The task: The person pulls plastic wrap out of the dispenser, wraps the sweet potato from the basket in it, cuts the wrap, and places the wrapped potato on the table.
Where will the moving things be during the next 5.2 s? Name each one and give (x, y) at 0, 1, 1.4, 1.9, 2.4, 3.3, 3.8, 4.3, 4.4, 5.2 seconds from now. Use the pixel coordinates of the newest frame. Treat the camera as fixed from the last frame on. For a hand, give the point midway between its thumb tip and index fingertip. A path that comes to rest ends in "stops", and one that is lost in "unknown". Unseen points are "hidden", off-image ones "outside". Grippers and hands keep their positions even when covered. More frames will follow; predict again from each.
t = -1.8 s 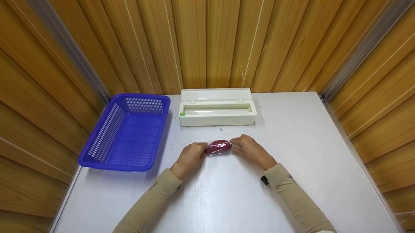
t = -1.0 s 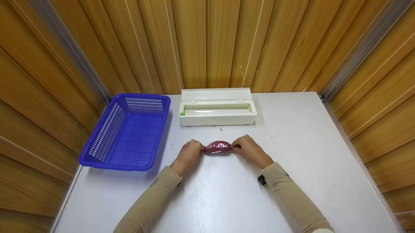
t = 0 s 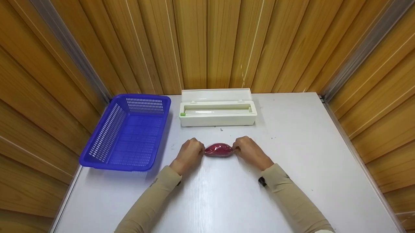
plastic-wrapped purple sweet potato: (219, 150) (219, 149) (219, 151) (219, 150) (219, 147) (220, 141) stops
left hand: (203, 154) (207, 152) (209, 154) (207, 154) (206, 150) (206, 149) (210, 149) stops

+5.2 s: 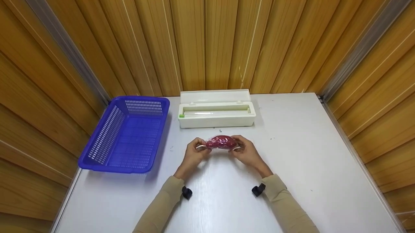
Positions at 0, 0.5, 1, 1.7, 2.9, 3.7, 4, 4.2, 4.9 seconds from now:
left hand: (211, 151) (213, 148) (216, 142) (215, 141) (213, 144) stops
right hand: (232, 147) (232, 143) (232, 140) (232, 138) (229, 142) stops

